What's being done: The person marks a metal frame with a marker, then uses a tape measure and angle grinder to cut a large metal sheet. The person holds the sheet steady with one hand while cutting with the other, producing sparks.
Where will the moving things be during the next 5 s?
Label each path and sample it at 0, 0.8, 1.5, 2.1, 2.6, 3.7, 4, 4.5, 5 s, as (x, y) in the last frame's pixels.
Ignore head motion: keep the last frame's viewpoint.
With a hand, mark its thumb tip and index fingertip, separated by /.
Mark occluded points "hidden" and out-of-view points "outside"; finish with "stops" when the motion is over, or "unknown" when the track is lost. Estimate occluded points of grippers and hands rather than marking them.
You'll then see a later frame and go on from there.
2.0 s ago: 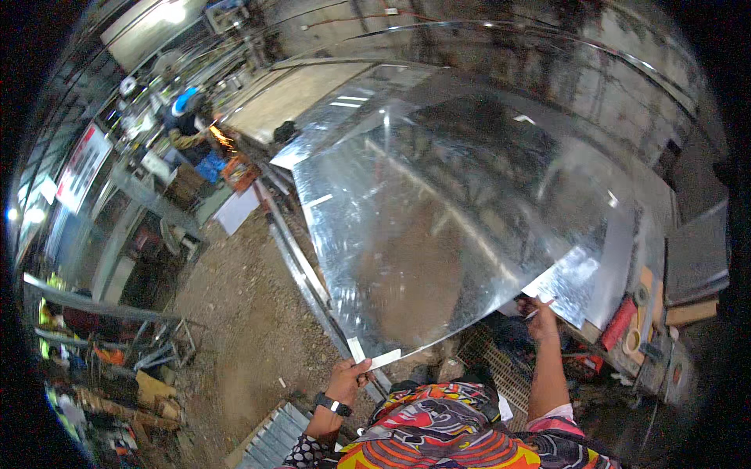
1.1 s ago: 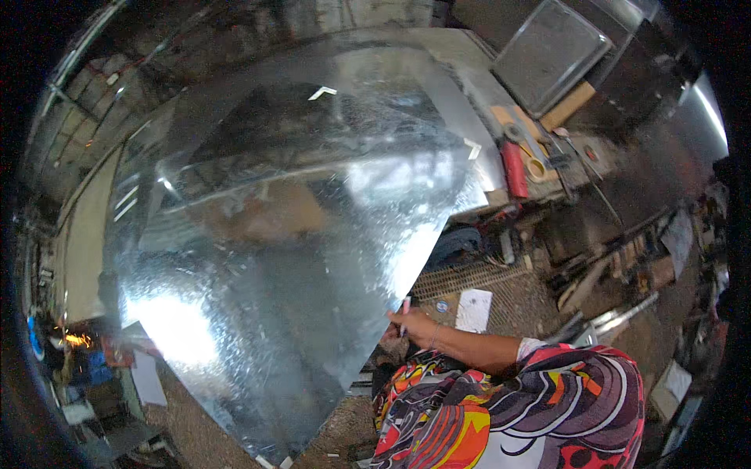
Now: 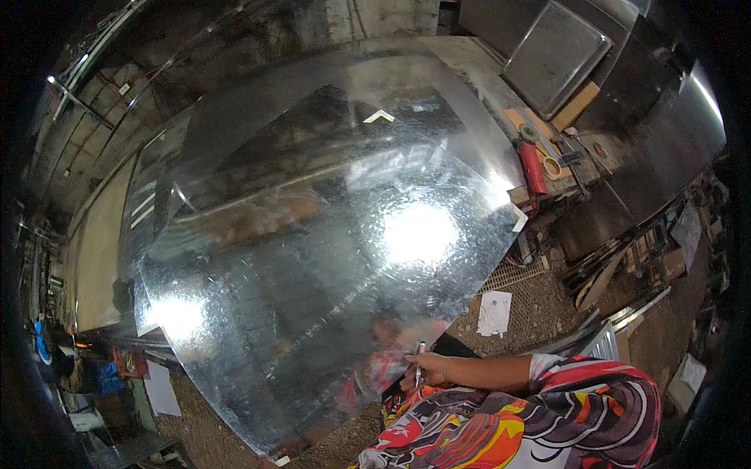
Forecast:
large shiny metal sheet with taped corners: (317, 264) (242, 286) stops
red angle grinder: (532, 163) (532, 163) (532, 163) (532, 163) (532, 163) (456, 208) (497, 281) (514, 364) (489, 342)
pink and white marker: (419, 363) (412, 257) (384, 303) (398, 320) (419, 294) hidden hidden hidden hidden
left hand: (322, 399)/(315, 398) (370, 317)/(364, 308) (374, 333)/(361, 322) (375, 322)/(371, 306) (375, 289)/(369, 267) (386, 361)/(389, 326) (492, 371)/(481, 319) (450, 437)/(470, 387) (427, 397)/(436, 369)
right hand: (405, 356)/(404, 373) (384, 273)/(394, 278) (359, 326)/(366, 318) (386, 327)/(382, 320) (412, 293)/(409, 286) (444, 216)/(462, 208) (487, 292)/(494, 274) (530, 354)/(514, 339) (493, 331)/(487, 329)

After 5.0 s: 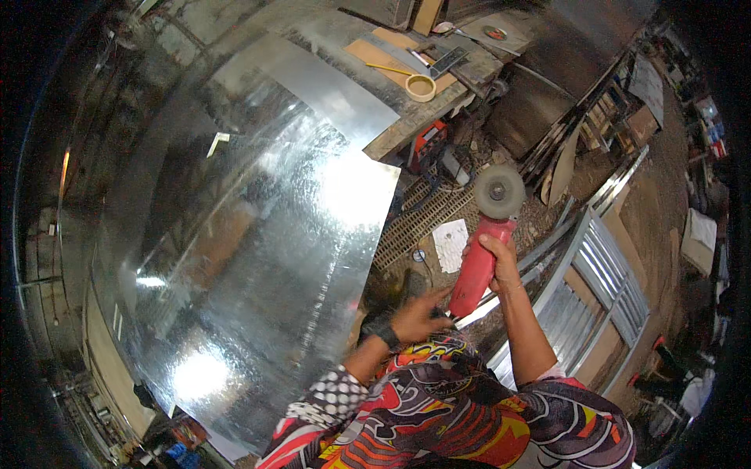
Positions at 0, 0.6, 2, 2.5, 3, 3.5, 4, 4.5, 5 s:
large shiny metal sheet with taped corners: (252, 264) (260, 259) (263, 246) (263, 245) (261, 243) (264, 241) (263, 242) hidden hidden
red angle grinder: (483, 246) (460, 230) (461, 230) (462, 230) (462, 228) (461, 219) stops
left hand: (443, 310)/(443, 282) (360, 219)/(302, 177) (370, 236)/(310, 192) (370, 236)/(309, 191) (374, 235)/(312, 190) (377, 232)/(315, 188) (378, 230)/(317, 185) unknown
right hand: (483, 235)/(477, 235) (455, 250)/(463, 233) (462, 263)/(472, 245) (463, 263)/(473, 246) (462, 261)/(472, 244) (460, 254)/(469, 235) stops

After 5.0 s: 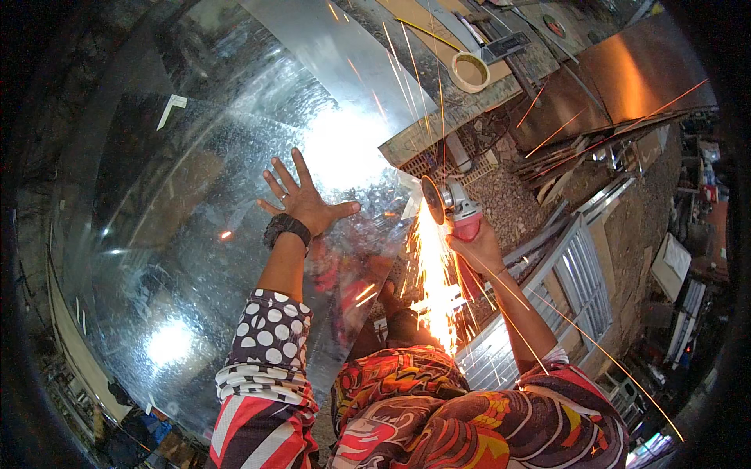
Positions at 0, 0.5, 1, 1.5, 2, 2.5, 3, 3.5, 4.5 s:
red angle grinder: (465, 227) (466, 230) (468, 230) (468, 225) (466, 229) (467, 224) (467, 224) (468, 230) (441, 230)
right hand: (446, 240)/(456, 222) (447, 243)/(456, 223) (450, 240)/(459, 221) (447, 238)/(456, 220) (451, 236)/(460, 220) (450, 234)/(457, 219) (453, 235)/(462, 218) (458, 234)/(458, 222) (436, 234)/(425, 231)

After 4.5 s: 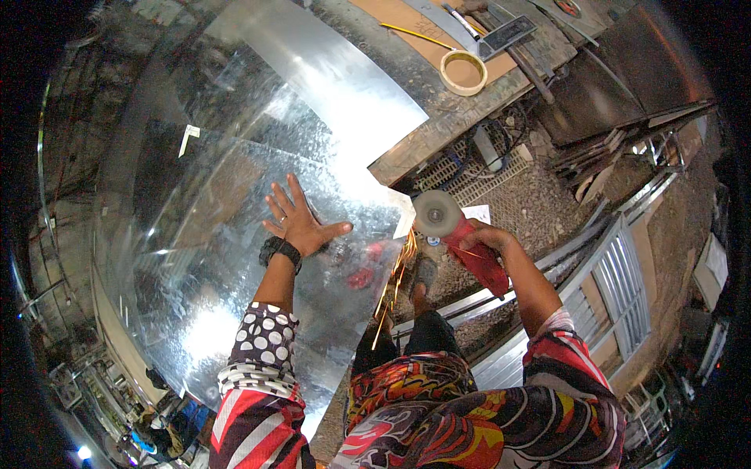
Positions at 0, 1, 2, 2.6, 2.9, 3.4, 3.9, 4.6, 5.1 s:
large shiny metal sheet with taped corners: hidden (248, 269) (252, 281) (259, 258) (260, 254) (240, 245) (238, 238) (282, 265) (288, 245)
red angle grinder: (464, 239) (519, 294) (545, 265) (524, 280) (519, 260) (525, 241) (507, 248) (503, 339) (442, 365)
right hand: (457, 244)/(448, 239) (517, 293)/(512, 284) (548, 253)/(541, 244) (529, 264)/(525, 254) (520, 253)/(516, 243) (521, 231)/(517, 224) (503, 241)/(502, 229) (499, 331)/(504, 325) (435, 361)/(449, 358)

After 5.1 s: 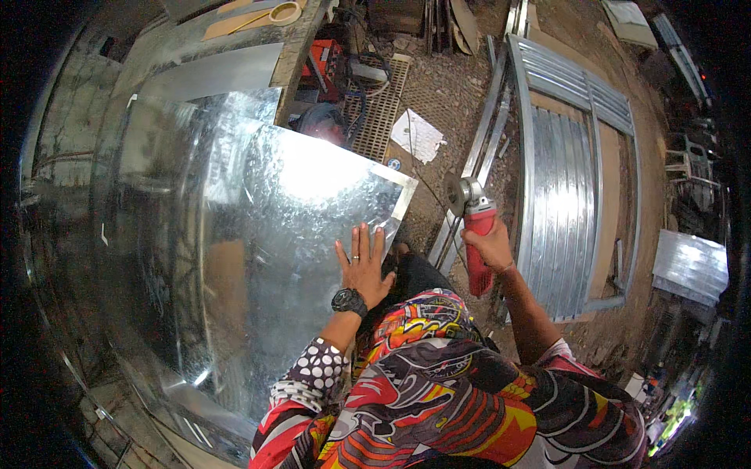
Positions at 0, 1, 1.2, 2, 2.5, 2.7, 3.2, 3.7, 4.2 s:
large shiny metal sheet with taped corners: (241, 240) (252, 225) (255, 226) (258, 226) (256, 225) (256, 224) (254, 226) (251, 225) (248, 224)
red angle grinder: (476, 229) (456, 236) (455, 235) (455, 233) (456, 233) (456, 232) stops
left hand: (390, 272)/(377, 230) (300, 179)/(247, 147) (300, 178)/(248, 145) stops
right hand: (466, 231)/(475, 218) (442, 245)/(454, 228) (443, 243)/(455, 226) (442, 240)/(454, 223) (444, 241)/(456, 225) (444, 241)/(455, 224) (441, 239)/(451, 224) (438, 238)/(444, 217) (443, 238)/(451, 219)

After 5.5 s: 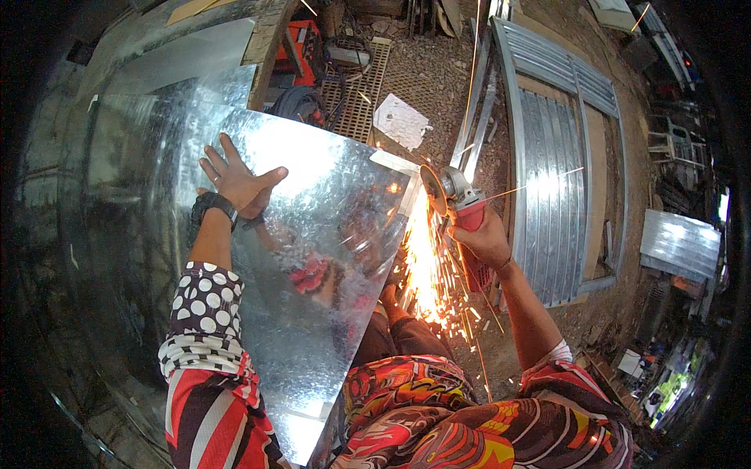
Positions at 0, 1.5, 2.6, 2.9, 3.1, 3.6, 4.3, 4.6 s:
large shiny metal sheet with taped corners: hidden hidden (232, 236) (233, 236) (234, 236) (225, 244) (215, 253) (214, 260)
red angle grinder: (468, 219) (470, 218) (474, 218) (475, 218) (477, 218) (482, 228) (460, 228) (453, 229)
right hand: (451, 231)/(452, 212) (454, 228)/(459, 209) (457, 230)/(461, 211) (458, 231)/(462, 209) (459, 229)/(465, 206) (470, 237)/(475, 218) (458, 230)/(443, 223) (452, 233)/(434, 229)

